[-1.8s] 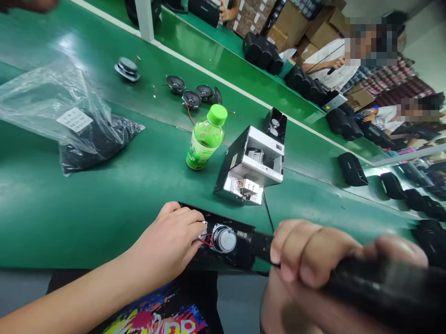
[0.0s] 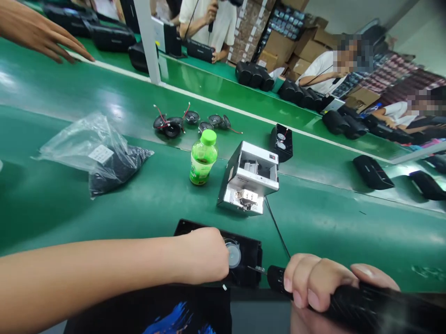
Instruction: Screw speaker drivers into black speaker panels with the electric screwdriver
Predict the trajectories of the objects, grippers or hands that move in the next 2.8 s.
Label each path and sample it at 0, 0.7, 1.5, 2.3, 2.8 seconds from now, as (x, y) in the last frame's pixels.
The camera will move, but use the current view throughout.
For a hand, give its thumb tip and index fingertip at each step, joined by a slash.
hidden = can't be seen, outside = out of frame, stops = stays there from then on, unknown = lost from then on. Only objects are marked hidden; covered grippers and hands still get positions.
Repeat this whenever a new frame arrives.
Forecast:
black electric screwdriver: hidden (404, 300) (313, 262) (255, 295) hidden
left hand: (203, 264)/(204, 271) (206, 260)/(203, 268) (204, 235)/(206, 240) (191, 226)/(200, 226) (193, 226)/(201, 223)

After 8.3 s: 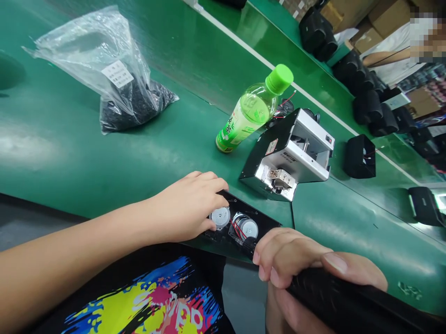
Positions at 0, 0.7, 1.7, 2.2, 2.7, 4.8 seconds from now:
black electric screwdriver: (352, 304) hidden hidden hidden outside (368, 218)
left hand: (211, 226)/(222, 211) (212, 228)/(223, 212) (255, 293)/(261, 289) (260, 284)/(273, 264) (206, 221)/(221, 205) (206, 218)/(225, 209)

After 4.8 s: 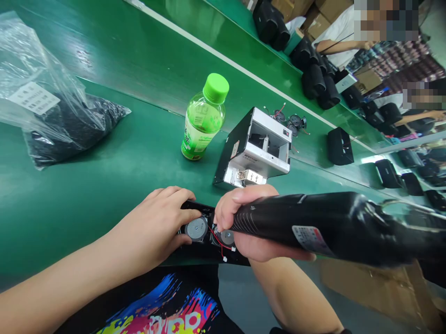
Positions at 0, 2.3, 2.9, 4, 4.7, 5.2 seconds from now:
black electric screwdriver: (303, 225) (390, 316) (297, 299) outside outside (380, 204)
left hand: (184, 233)/(202, 220) (186, 236)/(199, 218) (187, 235)/(198, 220) (185, 236)/(198, 221) (184, 233)/(201, 213) (185, 256)/(182, 188)
right hand: (301, 257)/(235, 201) outside/(426, 323) (296, 282)/(282, 275) (241, 307)/(230, 310) unknown

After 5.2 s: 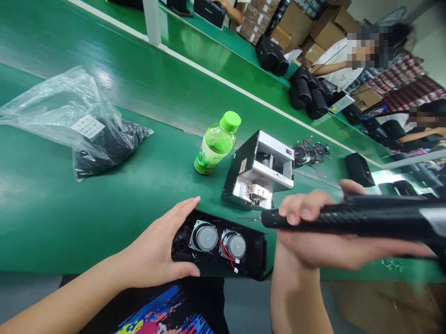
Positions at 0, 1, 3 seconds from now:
black electric screwdriver: (366, 217) (266, 220) (326, 298)
left hand: (195, 266)/(195, 200) (203, 277)/(205, 203) (199, 272)/(203, 202)
right hand: outside/(347, 183) (312, 243)/(233, 196) (321, 284)/(298, 281)

